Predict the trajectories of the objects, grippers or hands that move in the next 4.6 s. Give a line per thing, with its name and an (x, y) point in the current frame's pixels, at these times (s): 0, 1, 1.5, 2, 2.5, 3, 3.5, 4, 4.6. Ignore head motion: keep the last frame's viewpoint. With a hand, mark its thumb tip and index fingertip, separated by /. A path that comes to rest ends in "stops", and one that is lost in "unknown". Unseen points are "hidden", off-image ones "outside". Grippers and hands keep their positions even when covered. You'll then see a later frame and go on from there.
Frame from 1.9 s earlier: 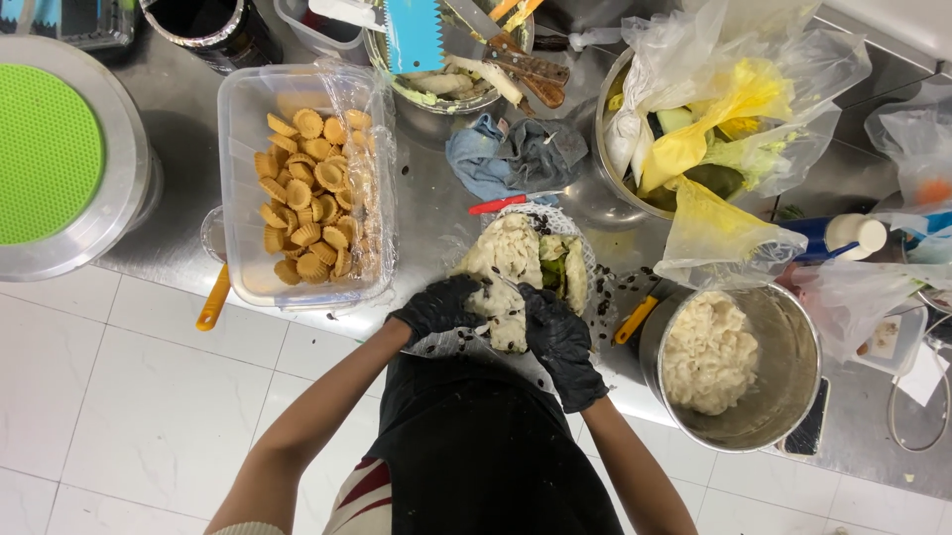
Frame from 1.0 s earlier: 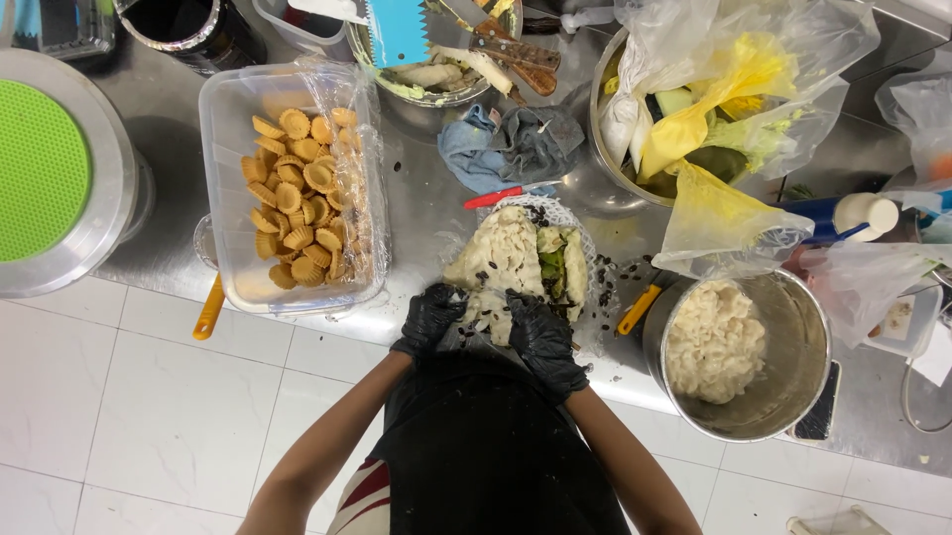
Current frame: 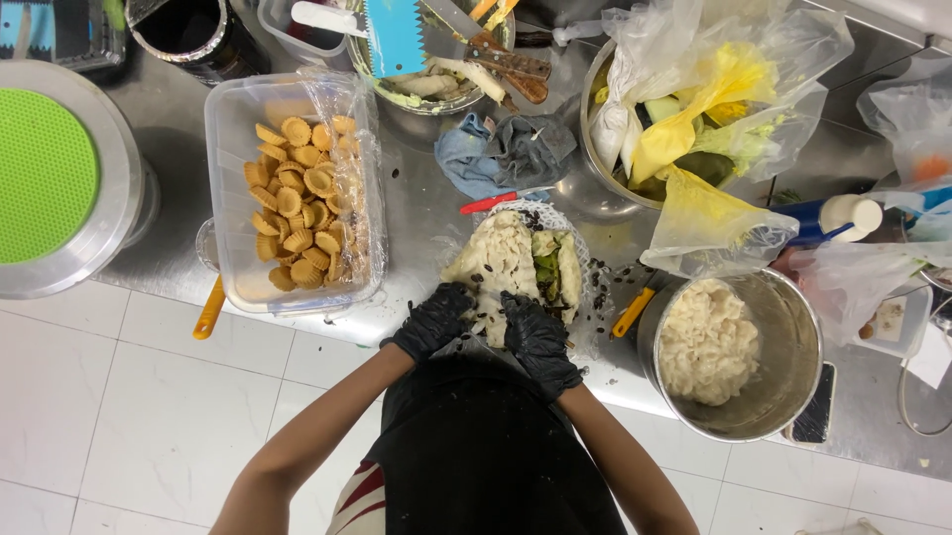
chunk of white fruit pulp: hidden hidden hidden hidden hidden hidden hidden (498, 309) (696, 367)
left hand: (469, 319)/(473, 297) (461, 324)/(463, 308) (461, 314)/(460, 297) (469, 330)/(474, 307) (452, 314)/(451, 299) (477, 321)/(472, 300) (467, 320)/(467, 304) (481, 295)/(498, 291) (683, 367)/(698, 354)
right hand: (516, 324)/(505, 298) (513, 323)/(502, 299) (512, 321)/(503, 299) (512, 324)/(502, 297) (511, 321)/(501, 298) (510, 325)/(500, 298) (510, 326)/(501, 299) (538, 332)/(537, 312) (709, 399)/(715, 385)

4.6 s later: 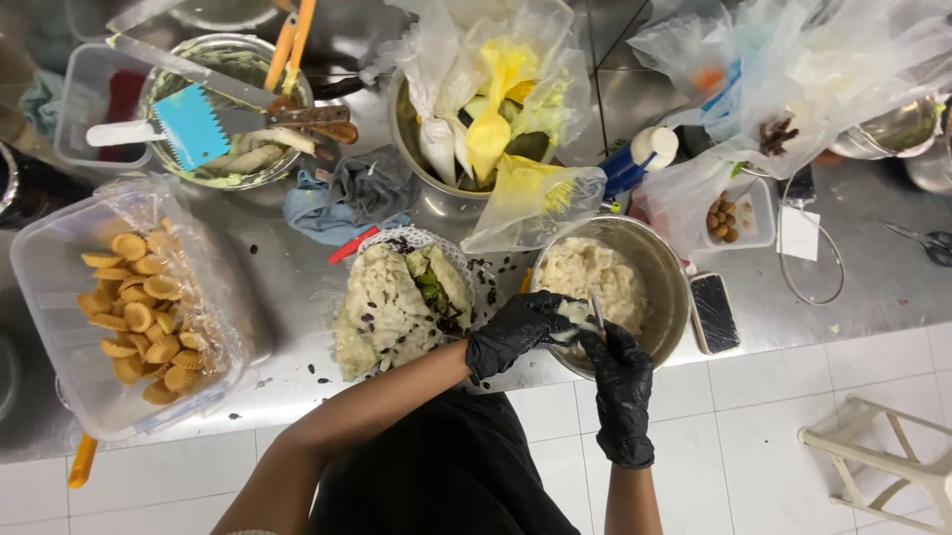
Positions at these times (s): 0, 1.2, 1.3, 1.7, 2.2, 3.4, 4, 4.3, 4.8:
small metal knife: (597, 311) (681, 329) (680, 327) (680, 320) (657, 311) (619, 322) (641, 323) (645, 327) (618, 334)
left hand: (564, 321)/(575, 304) (590, 326)/(604, 310) (593, 352)/(599, 324) (613, 343)/(610, 321) (598, 339)/(592, 327) (589, 337)/(583, 325) (581, 331)/(581, 339) (578, 334)/(584, 332) (581, 338)/(587, 331)
right hand: (586, 341)/(590, 326) (648, 346)/(643, 338) (643, 345)/(640, 337) (628, 341)/(628, 333) (609, 335)/(612, 328) (590, 344)/(595, 340) (597, 343)/(598, 333) (606, 348)/(603, 339) (596, 347)/(604, 336)

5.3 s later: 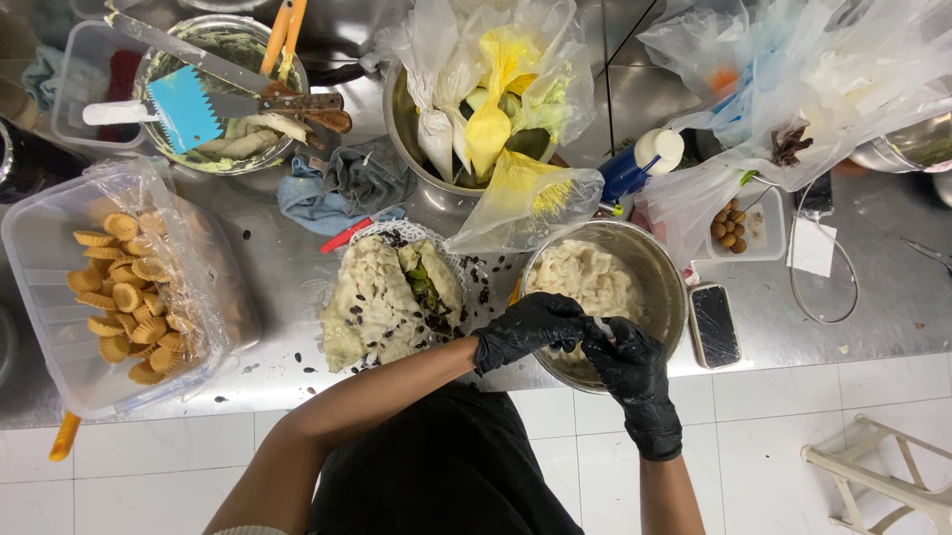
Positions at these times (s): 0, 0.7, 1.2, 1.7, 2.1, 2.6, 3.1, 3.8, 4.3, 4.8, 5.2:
opened soursop fruit with white pulp and black seeds: (390, 302) (390, 302) (386, 299) (379, 308) (369, 311) (371, 313) (365, 313) (370, 315) (373, 320) (374, 318) (393, 315)
small metal knife: (604, 328) (671, 326) (616, 294) (480, 345) hidden hidden hidden hidden hidden hidden hidden
left hand: (579, 327)/(581, 331) (540, 327)/(552, 338) (457, 338)/(444, 331) (345, 293)/(343, 276) (340, 333)/(333, 315) (344, 363)/(347, 350) (353, 353)/(347, 333) (349, 316)/(334, 296) (351, 315)/(359, 302) (384, 330)/(387, 312) (404, 333)/(407, 315)
right hand: (588, 342)/(600, 325) (629, 345)/(624, 328) (596, 320)/(617, 309) (497, 375)/(489, 350) (394, 338)/(386, 308) (365, 327)/(344, 315) (404, 321)/(390, 295) (333, 312)/(318, 271) (352, 314)/(342, 283) (361, 344)/(356, 291) (386, 336)/(397, 295)

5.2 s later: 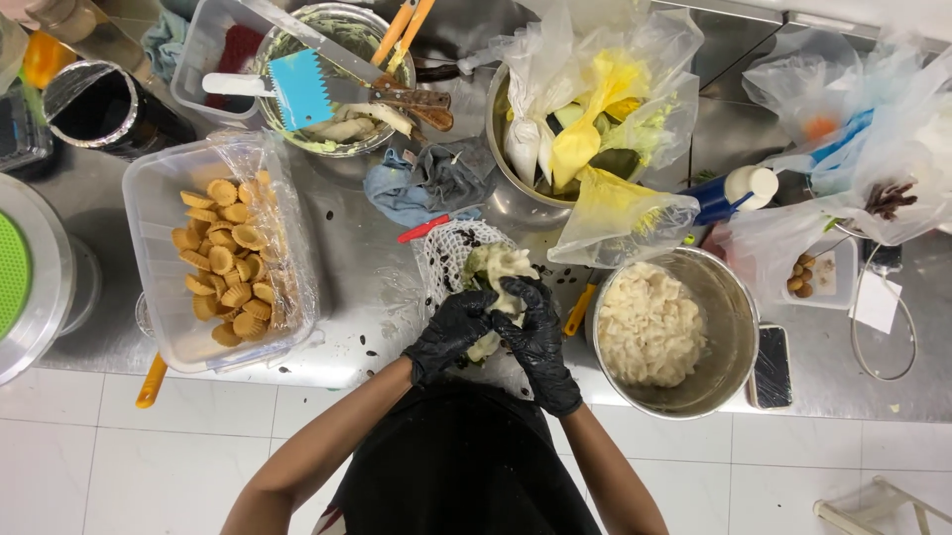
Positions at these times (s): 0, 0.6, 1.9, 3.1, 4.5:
opened soursop fruit with white pulp and black seeds: (495, 297) (491, 307) (484, 303) (482, 304) (469, 308)
left hand: (493, 317)/(496, 300) (479, 316)/(484, 296) (486, 308)/(488, 292) (474, 309)/(479, 303) (458, 306)/(474, 296)
right hand: (489, 317)/(509, 279) (519, 300)/(524, 289) (524, 293)/(521, 274) (516, 295)/(515, 284) (487, 299)/(494, 273)

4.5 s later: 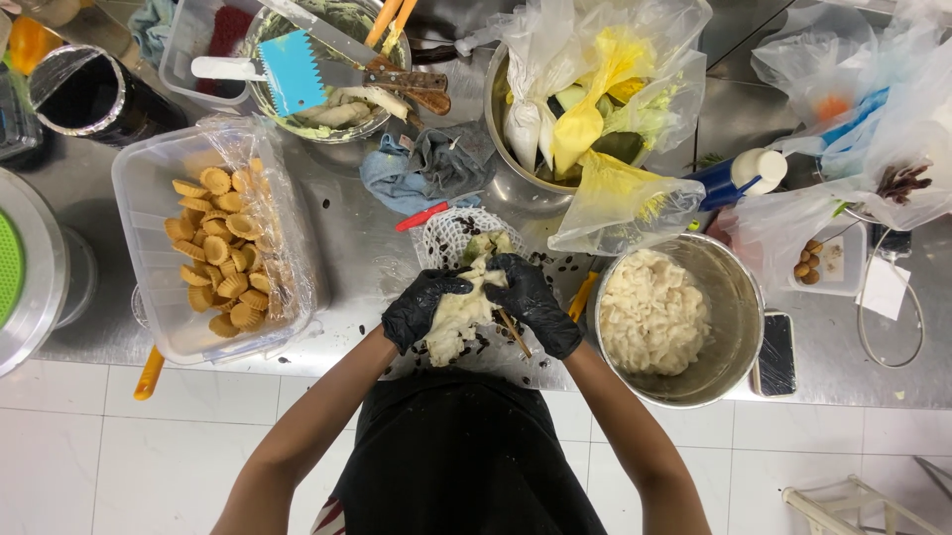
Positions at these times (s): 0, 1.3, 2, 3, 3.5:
small bit of white fruit pulp: hidden (567, 289) hidden (648, 330) hidden
left hand: (456, 297)/(472, 286) (428, 298)/(438, 288) (420, 289)/(433, 271) (416, 288)/(429, 269) (419, 295)/(428, 279)
right hand: (485, 290)/(492, 264) (555, 293)/(558, 277) (554, 320)/(560, 301) (660, 338)/(643, 320) (539, 328)/(534, 315)

